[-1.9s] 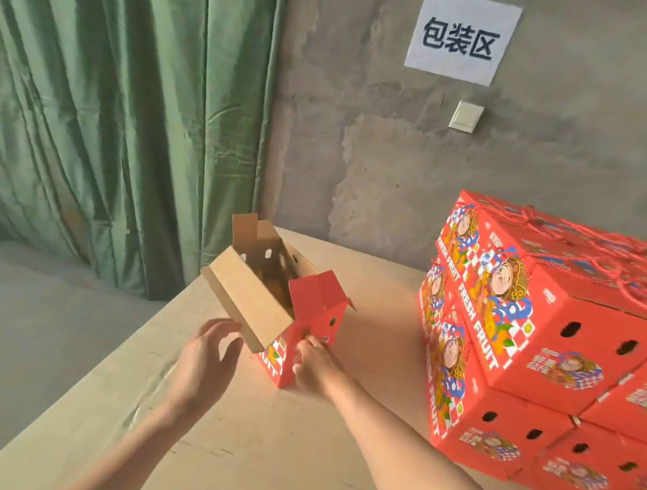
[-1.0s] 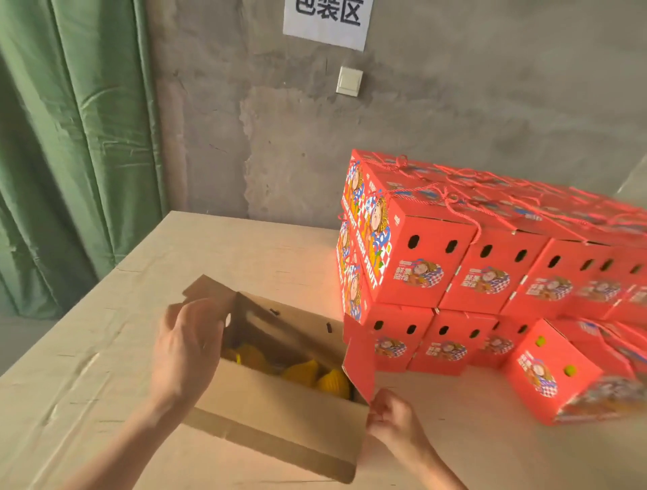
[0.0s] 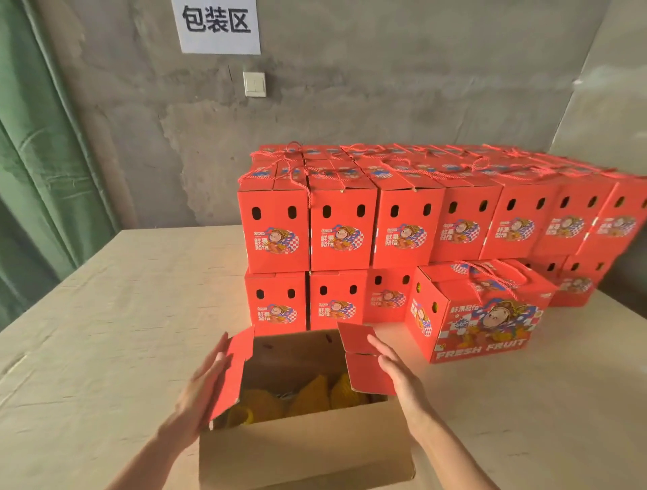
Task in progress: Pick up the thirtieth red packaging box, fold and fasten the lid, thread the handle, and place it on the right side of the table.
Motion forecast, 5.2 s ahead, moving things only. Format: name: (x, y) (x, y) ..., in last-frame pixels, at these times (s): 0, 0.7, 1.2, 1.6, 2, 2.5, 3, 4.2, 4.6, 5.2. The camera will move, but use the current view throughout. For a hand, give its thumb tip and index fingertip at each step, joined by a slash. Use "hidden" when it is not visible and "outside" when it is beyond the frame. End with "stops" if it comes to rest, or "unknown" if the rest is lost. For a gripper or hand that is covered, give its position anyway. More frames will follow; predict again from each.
red fruit gift box with rope handles: (306, 409) (306, 434) (301, 424) (299, 416) (300, 422) stops
left hand: (228, 351)/(229, 331) (235, 374)/(234, 341) (237, 377)/(214, 324) (240, 368)/(230, 342) (228, 377)/(243, 376) (217, 381)/(224, 388) (224, 379)/(213, 367) (251, 389)/(228, 351) (262, 388)/(229, 342) (267, 383)/(263, 338)
right hand: (376, 355)/(364, 335) (402, 392)/(371, 369) (414, 434)/(367, 368) (389, 359)/(379, 354) (386, 365)/(375, 366) (386, 368)/(379, 366) (382, 371)/(379, 374) (371, 390)/(371, 355) (363, 370)/(350, 343) (361, 368)/(347, 342)

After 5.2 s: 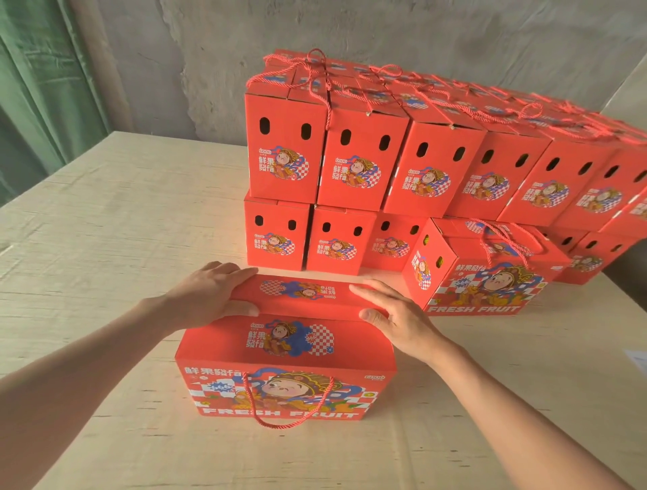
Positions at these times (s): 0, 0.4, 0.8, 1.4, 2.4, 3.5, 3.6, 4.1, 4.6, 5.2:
red fruit gift box with rope handles: (288, 352) (288, 352) (291, 353) (288, 351) (290, 349) (304, 347) (302, 348) (308, 350) (313, 363) (313, 346)
left hand: (258, 309)/(258, 264) (259, 307)/(259, 266) (300, 314)/(270, 277) (291, 306)/(278, 268) (285, 306)/(289, 266) (284, 277)/(289, 250) (277, 276)/(279, 246) (248, 329)/(255, 377) (257, 235)/(273, 235) (235, 277)/(241, 250)
right hand: (358, 309)/(346, 281) (358, 308)/(347, 282) (357, 310)/(348, 284) (357, 311)/(345, 284) (342, 313)/(324, 290) (322, 365)/(332, 326) (330, 358)/(337, 325) (342, 293)/(333, 306) (319, 215)/(313, 226) (290, 179)/(288, 180)

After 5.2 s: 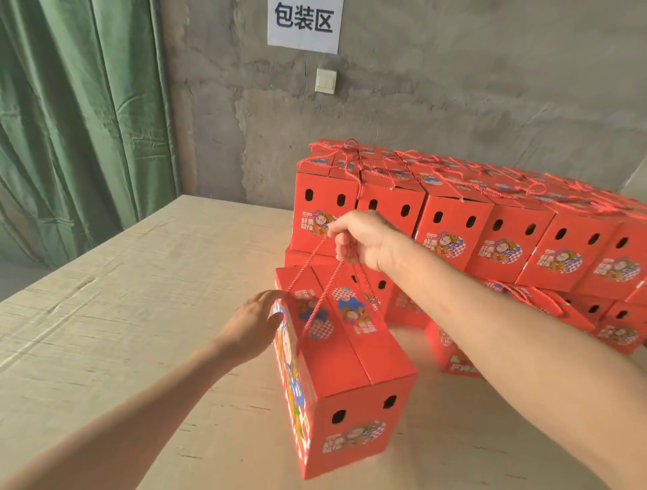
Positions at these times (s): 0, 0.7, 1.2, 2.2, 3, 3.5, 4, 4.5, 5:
red fruit gift box with rope handles: (339, 372) (329, 332) (361, 350) (390, 311) (403, 310) (391, 307) (390, 307) (396, 307) (397, 308)
left hand: (278, 310)/(284, 289) (293, 301)/(281, 277) (319, 348)/(317, 312) (348, 299)/(342, 272) (386, 289)/(366, 270) (377, 281)/(373, 266) (376, 279)/(373, 270) (380, 268)/(375, 260) (443, 270)/(419, 242)
right hand: (329, 233)/(329, 233) (347, 185)/(367, 183) (381, 262)/(390, 279) (404, 320)/(400, 292) (408, 315)/(408, 288) (409, 307)/(404, 285) (406, 308)/(403, 285) (425, 273)/(421, 256) (515, 284)/(519, 264)

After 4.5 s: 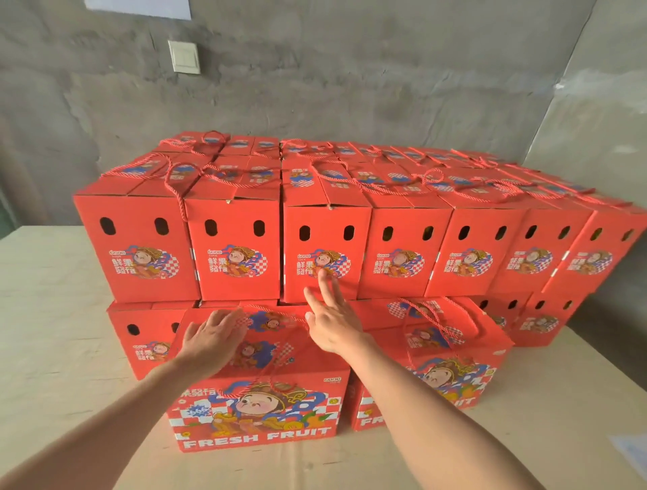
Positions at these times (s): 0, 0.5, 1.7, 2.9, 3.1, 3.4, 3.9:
left hand: (242, 318)/(242, 302) (334, 298)/(300, 265) (368, 324)/(356, 290) (354, 370)/(347, 322) (356, 368)/(349, 318) (296, 372)/(247, 321) (276, 374)/(236, 321)
right hand: (309, 309)/(305, 284) (422, 301)/(426, 273) (435, 325)/(441, 298) (429, 325)/(436, 304) (431, 323)/(437, 303) (426, 360)/(425, 314) (408, 368)/(420, 319)

